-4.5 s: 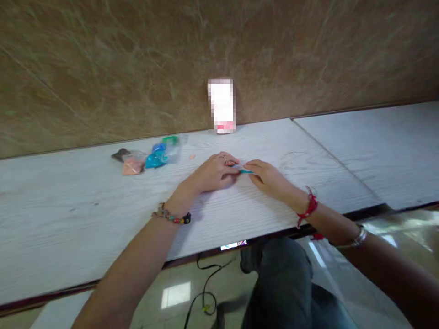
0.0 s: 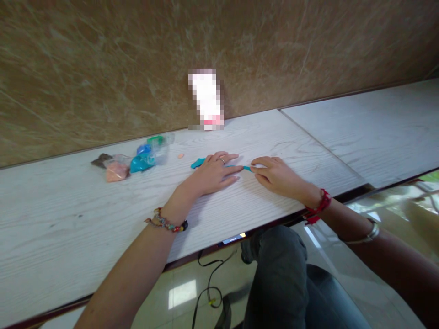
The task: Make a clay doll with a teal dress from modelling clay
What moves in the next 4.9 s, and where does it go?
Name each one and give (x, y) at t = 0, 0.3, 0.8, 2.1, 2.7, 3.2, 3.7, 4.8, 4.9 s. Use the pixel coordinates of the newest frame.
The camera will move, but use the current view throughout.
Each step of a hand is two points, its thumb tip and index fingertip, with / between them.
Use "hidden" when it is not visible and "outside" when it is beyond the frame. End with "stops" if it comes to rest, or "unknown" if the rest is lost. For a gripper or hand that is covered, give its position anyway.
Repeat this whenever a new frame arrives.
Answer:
right hand: (257, 175)/(248, 174) (261, 169)/(252, 161) (261, 174)/(251, 172) (263, 173)/(253, 169) (258, 174)/(249, 169) (256, 174)/(246, 165) (264, 172)/(254, 162) (267, 178)/(254, 169) (268, 179)/(254, 171)

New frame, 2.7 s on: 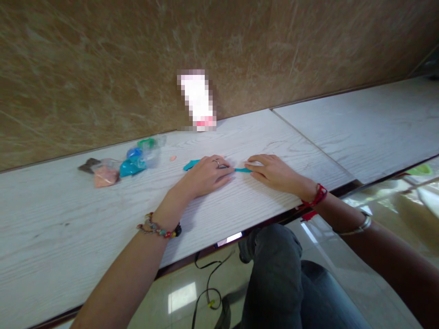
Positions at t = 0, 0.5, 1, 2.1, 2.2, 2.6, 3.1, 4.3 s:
right hand: (251, 174)/(242, 169) (248, 174)/(238, 165) (256, 172)/(246, 162) (260, 177)/(247, 169) (260, 178)/(247, 171) (264, 173)/(250, 165) (263, 176)/(249, 167) (259, 169)/(250, 160)

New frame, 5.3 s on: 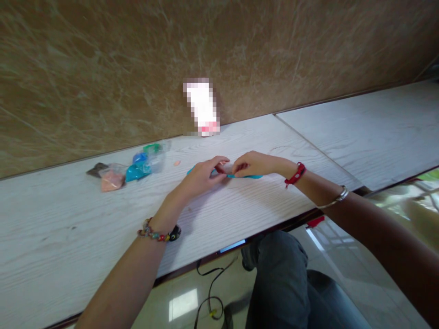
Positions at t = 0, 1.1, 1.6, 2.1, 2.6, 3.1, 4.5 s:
small piece of teal clay: (247, 176) (251, 175) (250, 176) (261, 172) (251, 175) (244, 171) hidden
left hand: (226, 176)/(229, 163) (225, 169)/(228, 164) (228, 174)/(231, 172) (222, 170)/(228, 167) (213, 164)/(217, 164) (214, 165)/(218, 165) (197, 154)/(204, 153)
right hand: (235, 175)/(232, 178) (251, 171)/(246, 173) (249, 174)/(247, 179) (257, 176)/(256, 176) (247, 177)/(242, 179) (246, 171)/(237, 172) (253, 174)/(238, 174)

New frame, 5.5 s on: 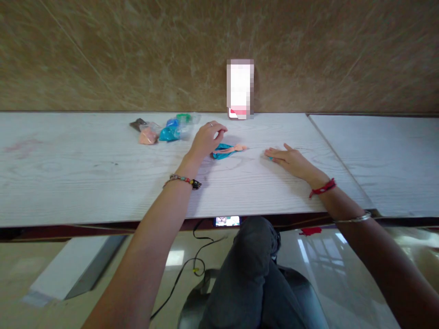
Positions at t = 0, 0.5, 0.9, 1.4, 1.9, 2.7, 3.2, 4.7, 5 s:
small piece of teal clay: (270, 159) (273, 163) (275, 167) (275, 162) (270, 162) (266, 163) (262, 167) stops
right hand: (271, 162)/(259, 158) (269, 166)/(256, 160) (270, 167)/(258, 161) (270, 165)/(258, 158) (268, 166)/(257, 159) (265, 165)/(257, 162) (263, 169)/(254, 167) (266, 175)/(256, 163) (265, 174)/(255, 161)

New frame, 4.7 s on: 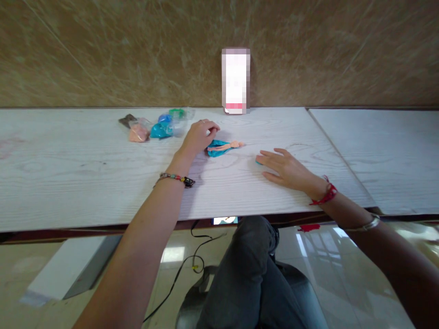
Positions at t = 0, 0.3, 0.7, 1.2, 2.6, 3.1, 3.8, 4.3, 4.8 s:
right hand: (264, 172)/(253, 160) (263, 170)/(253, 158) (263, 179)/(248, 168) (263, 179)/(249, 167) (257, 169)/(247, 163) (256, 167)/(248, 169) (258, 169)/(250, 171) (257, 166)/(248, 165) (267, 186)/(252, 173)

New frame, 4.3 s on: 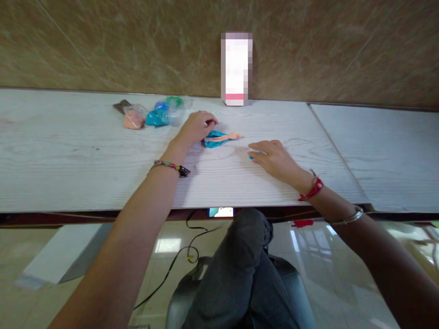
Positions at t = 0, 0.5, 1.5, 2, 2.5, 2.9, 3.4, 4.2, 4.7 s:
right hand: (253, 159)/(245, 158) (262, 179)/(248, 166) (250, 165)/(240, 159) (252, 151)/(244, 151) (258, 155)/(249, 153) (256, 170)/(246, 156) (252, 172)/(242, 159) (253, 159)/(243, 150) (251, 158)/(241, 151)

